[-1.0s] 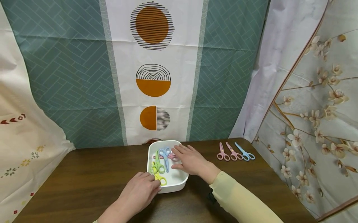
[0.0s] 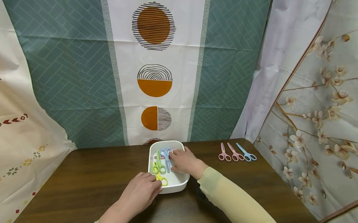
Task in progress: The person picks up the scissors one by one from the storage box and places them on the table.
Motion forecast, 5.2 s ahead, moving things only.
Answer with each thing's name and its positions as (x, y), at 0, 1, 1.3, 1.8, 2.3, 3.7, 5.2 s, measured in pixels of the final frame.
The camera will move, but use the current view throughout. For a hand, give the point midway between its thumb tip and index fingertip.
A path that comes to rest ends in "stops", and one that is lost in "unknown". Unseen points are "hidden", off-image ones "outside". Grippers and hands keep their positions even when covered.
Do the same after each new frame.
pink scissors: (163, 157) (163, 158) (163, 158) (164, 159) (170, 163) (183, 154) (204, 164)
right hand: (168, 161) (168, 161) (168, 162) (168, 163) (168, 164) (184, 159) (204, 171)

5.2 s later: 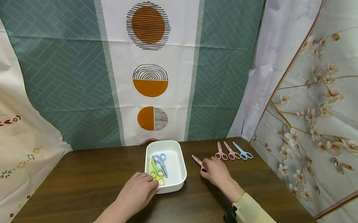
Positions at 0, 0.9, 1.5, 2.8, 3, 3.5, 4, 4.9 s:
pink scissors: (200, 164) (201, 165) (202, 165) (200, 161) (200, 159) (203, 153) (206, 150) (209, 151)
right hand: (201, 170) (202, 175) (203, 183) (197, 180) (196, 176) (198, 169) (200, 164) (204, 166)

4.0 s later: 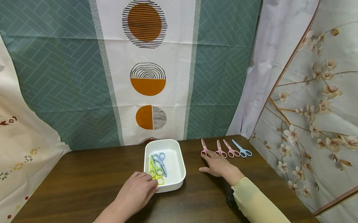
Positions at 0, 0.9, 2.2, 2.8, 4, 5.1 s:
right hand: (199, 163) (203, 164) (203, 164) (194, 158) (164, 159) (156, 165)

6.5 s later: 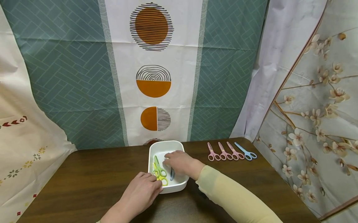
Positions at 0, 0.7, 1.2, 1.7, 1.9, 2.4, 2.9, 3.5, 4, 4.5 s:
blue scissors: (172, 173) (173, 173) (173, 175) (174, 176) (173, 176) (172, 175) (171, 173) (168, 166) (171, 160) (176, 156)
right hand: (167, 167) (168, 167) (169, 166) (169, 169) (170, 169) (171, 173) (170, 170) (169, 162) (174, 157) (179, 156)

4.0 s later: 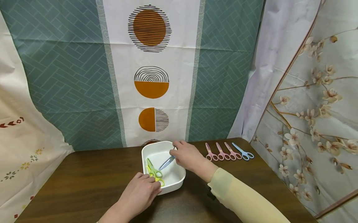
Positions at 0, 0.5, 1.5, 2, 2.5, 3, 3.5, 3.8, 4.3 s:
blue scissors: (169, 160) (175, 157) (190, 155) (191, 163) (191, 164) (194, 166) stops
right hand: (172, 157) (177, 156) (193, 158) (195, 168) (195, 168) (195, 169) (197, 176) (196, 184) (193, 187)

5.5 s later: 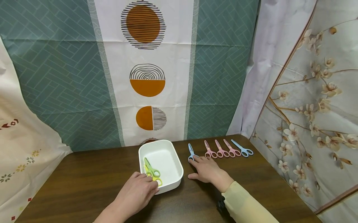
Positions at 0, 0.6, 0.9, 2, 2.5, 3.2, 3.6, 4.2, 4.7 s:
blue scissors: (192, 154) (194, 151) (194, 151) (195, 151) (196, 151) (196, 150) (196, 150) (193, 143) (193, 143)

